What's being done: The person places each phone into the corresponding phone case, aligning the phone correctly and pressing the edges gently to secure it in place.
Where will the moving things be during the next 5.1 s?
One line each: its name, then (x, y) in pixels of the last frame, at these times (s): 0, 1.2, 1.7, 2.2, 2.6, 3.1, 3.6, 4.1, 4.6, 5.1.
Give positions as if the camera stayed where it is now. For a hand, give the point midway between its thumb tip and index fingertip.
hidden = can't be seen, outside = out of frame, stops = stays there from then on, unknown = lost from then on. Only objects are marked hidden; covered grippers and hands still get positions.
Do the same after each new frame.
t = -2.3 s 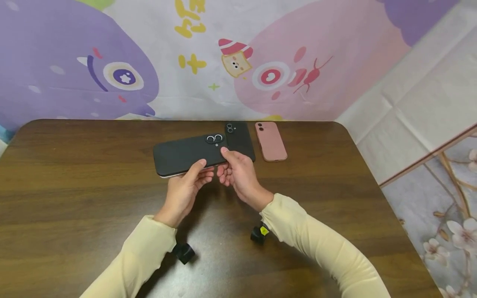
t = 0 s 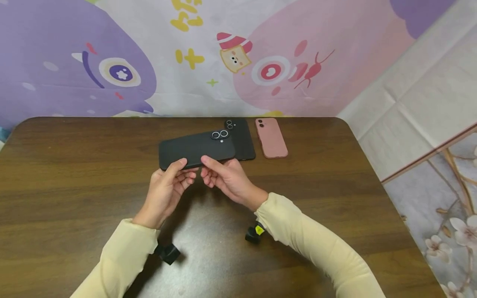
phone in black case: (197, 150) (214, 148) (216, 147) (218, 147) (216, 149) (213, 149) (211, 151) (213, 155) (206, 162) (202, 158)
left hand: (189, 162) (194, 166) (196, 167) (199, 170) (201, 172) (197, 172) (199, 174) (200, 174) (193, 169) (190, 164)
right hand: (204, 162) (206, 164) (207, 165) (206, 167) (208, 169) (213, 164) (219, 151) (220, 153) (213, 157) (212, 160)

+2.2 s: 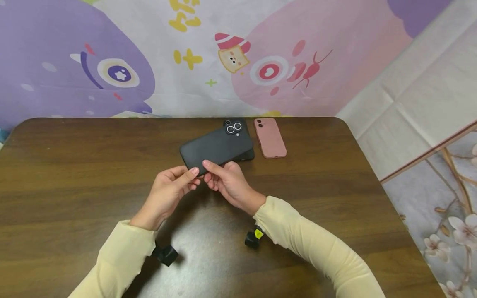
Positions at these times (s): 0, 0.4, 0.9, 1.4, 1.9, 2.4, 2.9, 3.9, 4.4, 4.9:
phone in black case: (216, 147) (215, 149) (212, 149) (209, 151) (211, 155) (204, 162) (200, 158) (198, 146) stops
left hand: (198, 170) (199, 172) (196, 172) (198, 174) (199, 174) (192, 169) (189, 164) (187, 153) stops
right hand: (205, 167) (206, 169) (212, 164) (218, 151) (219, 153) (212, 157) (211, 160) (209, 149) (209, 146) (208, 145)

